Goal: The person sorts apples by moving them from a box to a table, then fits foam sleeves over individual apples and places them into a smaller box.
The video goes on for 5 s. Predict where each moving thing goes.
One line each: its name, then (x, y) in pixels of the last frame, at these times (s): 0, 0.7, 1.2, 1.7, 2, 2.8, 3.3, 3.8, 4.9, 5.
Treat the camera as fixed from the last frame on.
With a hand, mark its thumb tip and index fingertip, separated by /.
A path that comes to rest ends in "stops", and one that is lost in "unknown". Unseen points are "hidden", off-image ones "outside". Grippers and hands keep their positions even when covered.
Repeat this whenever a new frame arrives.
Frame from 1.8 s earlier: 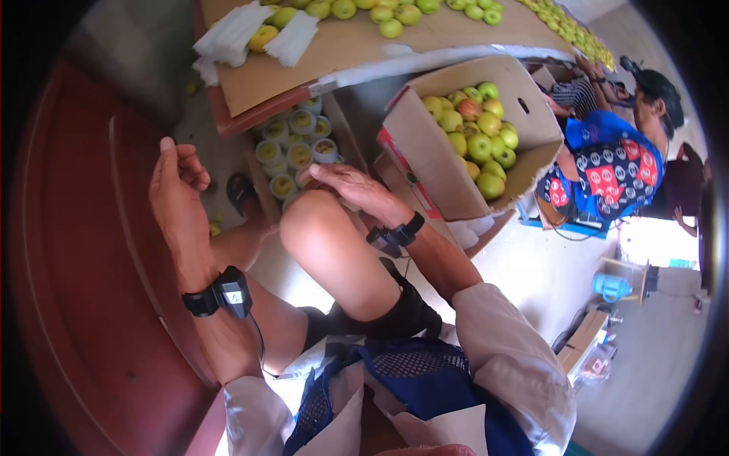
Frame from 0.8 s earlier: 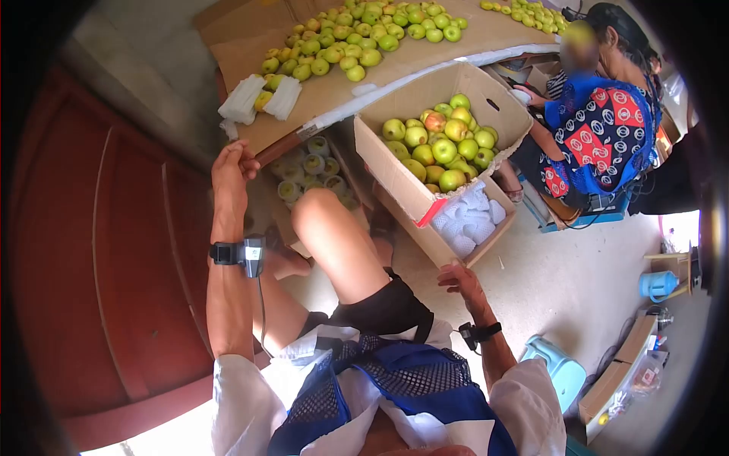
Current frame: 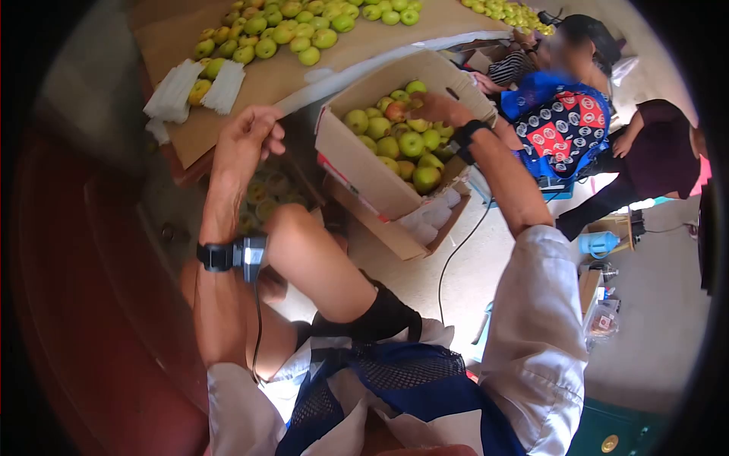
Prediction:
red-blushed apple: (395, 112) (394, 110) (404, 88) (332, 36) (269, 61) (245, 63) stops
yellow apple: hidden hidden (415, 111) (345, 65) (292, 73) (281, 55) stops
yellow-green apple: hidden hidden hidden hidden hidden hidden hidden (399, 126) (386, 99) (386, 62)
green apple: hidden hidden hidden hidden hidden hidden hidden (409, 152) (409, 109) (402, 81)
left hand: (266, 121)/(278, 118) (277, 132)/(288, 128) (279, 138)/(288, 136) (289, 142)/(298, 139) (285, 142)/(295, 140) (339, 163)/(347, 143) (363, 194)/(371, 170) (357, 192)/(372, 170) (345, 163)/(355, 148) (347, 164)/(355, 150)
right hand: (405, 116)/(411, 98) (392, 113)/(405, 103) (396, 90)/(415, 84) (332, 34)/(330, 43) (261, 68)/(281, 54) (335, 40)/(323, 37) (420, 174)/(411, 147) (397, 139)/(390, 124) (385, 104)/(390, 100) (386, 65)/(384, 73)

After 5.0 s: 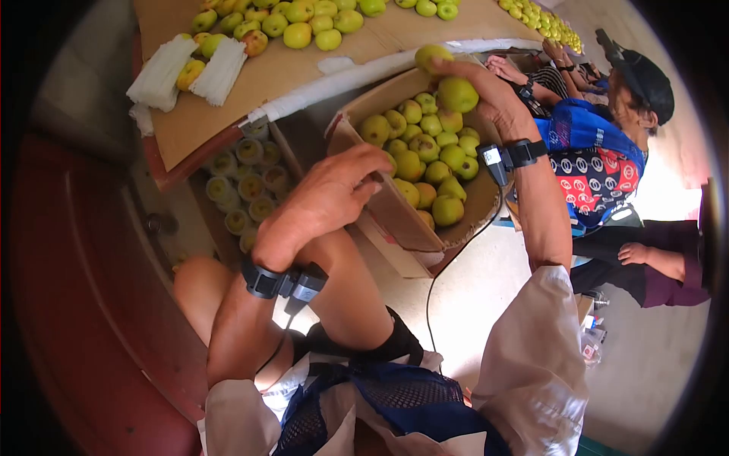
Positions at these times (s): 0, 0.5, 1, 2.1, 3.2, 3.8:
yellow-green apple: (433, 59) (418, 17) (423, 6) hidden hidden hidden
green apple: (457, 93) (410, 24) (382, 14) stops
yellow apple with orange blush: hidden hidden hidden (411, 123) (452, 101) (263, 59)
large pale green apple: hidden hidden hidden (428, 149) (468, 129) (288, 30)
right hand: (434, 63)/(427, 71) (410, 7)/(414, 18) (419, 11)/(411, 13) (408, 130)/(399, 119) (446, 116)/(451, 89) (280, 71)/(262, 44)

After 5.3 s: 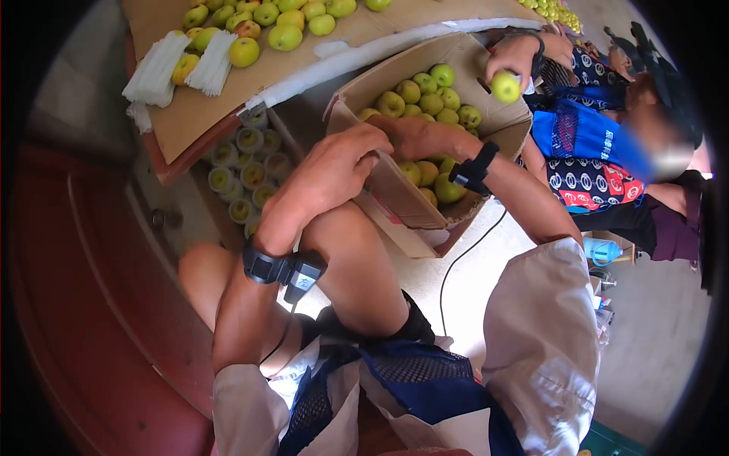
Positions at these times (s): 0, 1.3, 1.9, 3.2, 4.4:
yellow-green apple with red patch: hidden hidden (410, 155) (336, 50) (334, 50)
left hand: (372, 160)/(388, 147) (365, 177)/(380, 164) (370, 177)/(387, 166) (367, 180)/(379, 168) (372, 178)/(386, 168)
right hand: (380, 161)/(367, 133) (392, 5)/(391, 1) (421, 174)/(413, 139) (336, 67)/(342, 38) (410, 210)/(391, 163)

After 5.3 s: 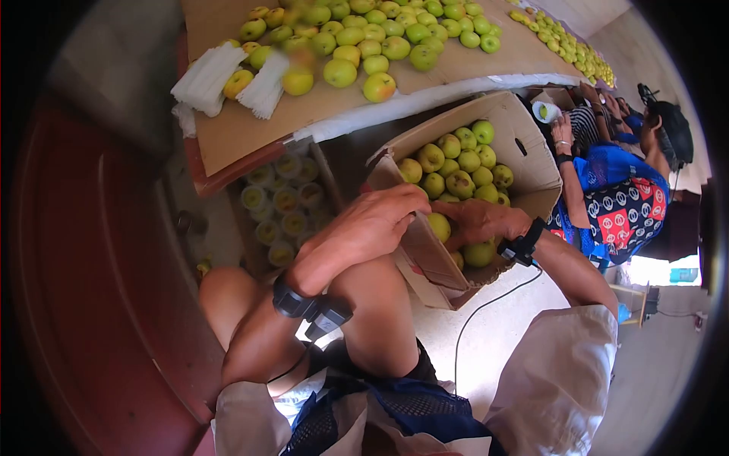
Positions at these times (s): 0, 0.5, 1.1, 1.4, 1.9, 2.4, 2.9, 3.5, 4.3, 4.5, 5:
yellow-green apple: (436, 227) (442, 211) (503, 76) (490, 44) (471, 50) hidden hidden hidden hidden hidden hidden
green apple: hidden (460, 231) (503, 108) (477, 57) (454, 50) stops
green apple with brown blemish: hidden hidden (464, 183) (464, 183) (464, 183) (464, 183) (463, 182) (458, 86) (426, 76) (419, 74) (404, 71)
right hand: (444, 254)/(426, 210) (447, 235)/(433, 188) (509, 79)/(494, 92) (480, 37)/(479, 52) (477, 43)/(473, 55) (488, 153)/(484, 147) (456, 194)/(457, 168) (466, 79)/(448, 77) (454, 91)/(450, 93) (476, 197)/(480, 195) (477, 263)/(472, 230)

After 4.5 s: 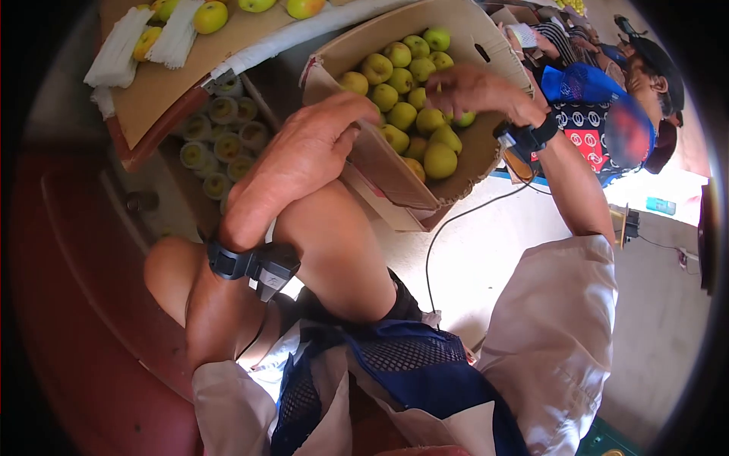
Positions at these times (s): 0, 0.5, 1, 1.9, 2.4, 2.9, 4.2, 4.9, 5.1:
large yellow-green apple: (440, 161) (439, 159) (443, 153) outside hidden hidden outside hidden hidden
green apple: hidden hidden hidden hidden hidden hidden (436, 116) outside outside
right hand: (429, 104)/(434, 101) (438, 177)/(429, 140) (455, 177)/(438, 141) outside (409, 30)/(402, 31) (440, 135)/(432, 97) (440, 129)/(438, 99) outside outside

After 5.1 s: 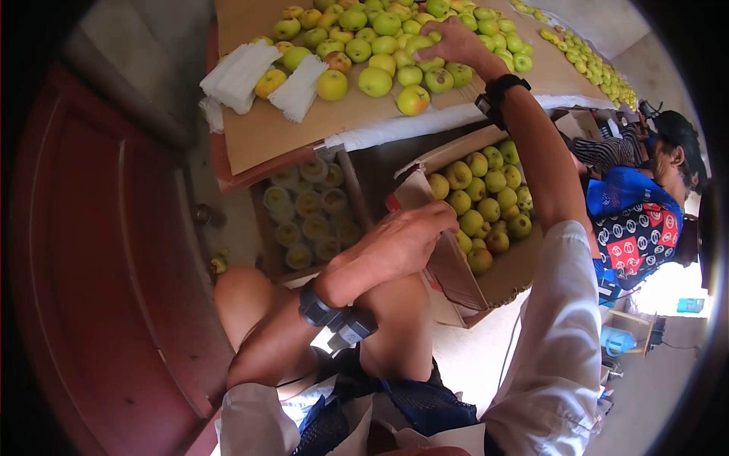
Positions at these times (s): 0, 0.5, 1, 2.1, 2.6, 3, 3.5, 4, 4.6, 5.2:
yellow apple: hidden hidden hidden hidden hidden (434, 186) (443, 182) (467, 124) (357, 37) hidden
large yellow apple: hidden hidden hidden hidden hidden (453, 193) (469, 196) (506, 158) hidden hidden
left hand: (434, 238)/(451, 227) (438, 235)/(455, 226) (441, 245)/(459, 236) (432, 251)/(450, 245) (433, 240)/(448, 232) (432, 228)/(449, 219) (432, 231)/(449, 222) (430, 228)/(446, 216) stops
right hand: (418, 55)/(425, 32) (484, 55)/(480, 57) (468, 189)/(466, 169) (444, 195)/(447, 179) (437, 183)/(430, 187) (431, 186)/(430, 186) (447, 196)/(445, 186) (482, 130)/(467, 124) (351, 44)/(371, 40) (379, 35)/(388, 22)

